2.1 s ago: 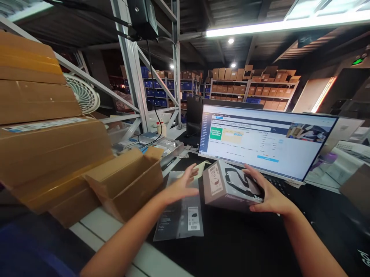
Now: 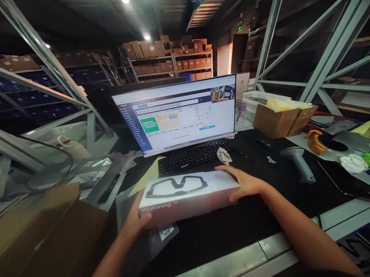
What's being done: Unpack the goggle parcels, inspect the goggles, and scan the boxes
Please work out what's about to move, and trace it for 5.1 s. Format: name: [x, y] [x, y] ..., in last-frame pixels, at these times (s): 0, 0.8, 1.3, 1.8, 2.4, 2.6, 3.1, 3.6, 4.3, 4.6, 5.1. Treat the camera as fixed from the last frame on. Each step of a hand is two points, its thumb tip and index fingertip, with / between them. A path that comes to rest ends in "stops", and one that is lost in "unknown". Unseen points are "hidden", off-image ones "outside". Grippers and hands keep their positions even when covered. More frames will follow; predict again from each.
printed goggle box lid: [188, 196] [119, 206] [132, 189] [127, 198] [135, 189] [133, 189] [131, 195] stops
white inner box tray: hidden [211, 182] [219, 176] [218, 200] [217, 238] [214, 240] [216, 242] [210, 236] [205, 241] stops
paper inserts: hidden hidden [209, 202] [209, 202] [209, 202] [209, 202] [222, 199] [214, 213] [198, 238] [204, 242] [206, 243]
left hand: [155, 212]/[147, 191] [113, 227]/[97, 181] [135, 195]/[124, 168] [125, 203]/[113, 182] [142, 191]/[108, 184] [141, 192]/[103, 186] outside/[196, 243] [197, 267]/[175, 219] [200, 274]/[180, 229] stops
right hand: [231, 202]/[216, 168] [230, 193]/[217, 169] [236, 186]/[230, 163] unknown

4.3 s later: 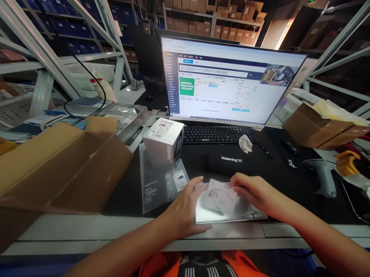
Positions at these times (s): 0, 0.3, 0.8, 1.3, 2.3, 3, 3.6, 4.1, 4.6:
white inner box tray: [228, 203] [226, 202] [229, 203] [226, 206] [230, 204] [228, 178] [216, 151] [228, 152] [228, 152]
paper inserts: [221, 199] [220, 204] [222, 205] [219, 210] [228, 205] [224, 183] hidden hidden hidden
black zippered goggle case: [230, 163] [230, 163] [230, 163] [230, 163] [230, 163] [246, 136] [240, 134] [219, 164] [227, 179]
left hand: [208, 224]/[206, 186] [208, 225]/[206, 186] [207, 224]/[207, 188] [211, 227]/[211, 196] [207, 228]/[209, 193] [212, 205]/[210, 183] [216, 168]/[211, 149] [226, 182]/[206, 153] [213, 200]/[213, 159]
right hand: [234, 191]/[231, 193] [227, 194]/[226, 192] [251, 168]/[249, 168] [243, 209]/[230, 192] [242, 192]/[238, 191] [251, 151]/[251, 124] [239, 152]/[250, 119] [228, 198]/[211, 179] [258, 159]/[244, 146]

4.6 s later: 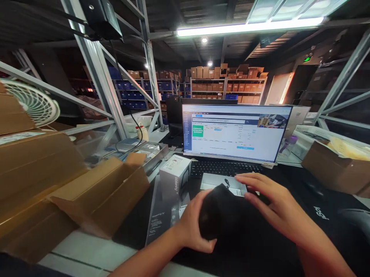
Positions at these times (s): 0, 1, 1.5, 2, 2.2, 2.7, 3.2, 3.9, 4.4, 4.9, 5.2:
black zippered goggle case: [223, 214] [225, 218] [216, 221] [240, 237] [241, 242] [248, 258] [256, 221] stops
grey drawstring pouch: hidden hidden hidden [254, 253] [254, 253] [234, 243] [280, 196] [265, 196] [254, 196] [267, 190] [262, 195]
left hand: [212, 239]/[211, 191] [220, 223]/[215, 194] [210, 202]/[212, 196] [213, 211]/[219, 205] [217, 225]/[222, 220] [232, 257]/[231, 248] [245, 257]/outside [224, 205]/[233, 193] [228, 210]/[235, 208] [215, 196]/[218, 190] [234, 212]/[221, 187]

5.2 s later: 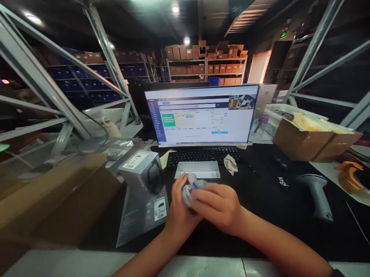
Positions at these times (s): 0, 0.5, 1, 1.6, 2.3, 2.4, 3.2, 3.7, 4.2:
grey drawstring pouch: [193, 192] [180, 193] [193, 196] [201, 193] [196, 195] [197, 197] [187, 173] [164, 203] hidden
red goggles: hidden hidden hidden hidden hidden hidden [225, 161] [216, 153] [200, 176]
left hand: [200, 200]/[185, 178] [188, 195]/[182, 182] [189, 196]/[195, 179] [193, 197]/[196, 179] [189, 195]/[194, 178] [191, 198]/[197, 180] [169, 174]/[170, 176] [155, 219]/[153, 201] [193, 189]/[197, 169]
right hand: [197, 204]/[192, 206] [206, 198]/[200, 195] [203, 193]/[196, 185] [215, 182]/[212, 187] [208, 193]/[207, 198] [209, 193]/[207, 199] [228, 161]/[225, 158] [230, 155]/[227, 149] [214, 170]/[209, 164]

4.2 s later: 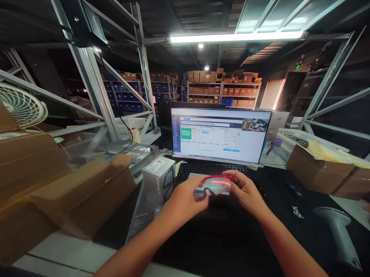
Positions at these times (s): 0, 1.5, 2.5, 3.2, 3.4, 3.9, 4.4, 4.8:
red goggles: [213, 186] [191, 153] [201, 162] [227, 176] [227, 182] [234, 174] [233, 174] [230, 184]
white cleaning cloth: hidden [238, 177] [248, 180] [217, 192] [214, 201] [224, 192] [228, 193] [232, 200]
left hand: [205, 197]/[211, 179] [189, 162]/[181, 155] [199, 170]/[195, 162] [217, 190]/[213, 181] [220, 193]/[220, 186] [222, 198]/[222, 180] [219, 198]/[225, 178] [219, 201]/[226, 180]
right hand: [226, 182]/[222, 176] [230, 184]/[233, 188] [248, 168]/[250, 174] [217, 193]/[216, 195] [218, 196]/[217, 202] [228, 186]/[242, 206] [237, 180]/[252, 194] [232, 192]/[251, 199]

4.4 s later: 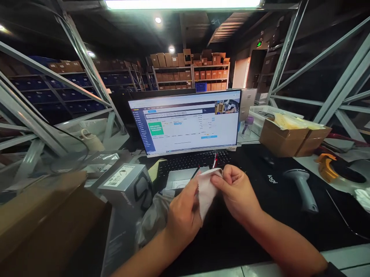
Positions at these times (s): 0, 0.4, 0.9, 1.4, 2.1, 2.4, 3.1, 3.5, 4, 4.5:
red goggles: [209, 168] [208, 180] [204, 174] [204, 174] [195, 175] [197, 195] [197, 201] [193, 201] [203, 208] [199, 211]
white cleaning cloth: [207, 190] [213, 196] [204, 193] [211, 187] [224, 163] [232, 169] [207, 217] [202, 209] [226, 218] [222, 223]
left hand: [199, 198]/[200, 176] [200, 200]/[201, 177] [194, 197]/[197, 174] [196, 196]/[199, 175] [186, 188]/[190, 168] [181, 200]/[201, 181] [197, 203]/[204, 194] [199, 203]/[201, 197] [191, 205]/[199, 199] [186, 204]/[197, 199]
right hand: [213, 176]/[231, 184] [209, 191]/[231, 191] [205, 193]/[220, 199] [211, 183]/[227, 185] [228, 160]/[243, 164] [239, 174]/[253, 178] [204, 211]/[224, 211] [211, 203]/[221, 211] [226, 222]/[245, 209] [218, 223]/[238, 213]

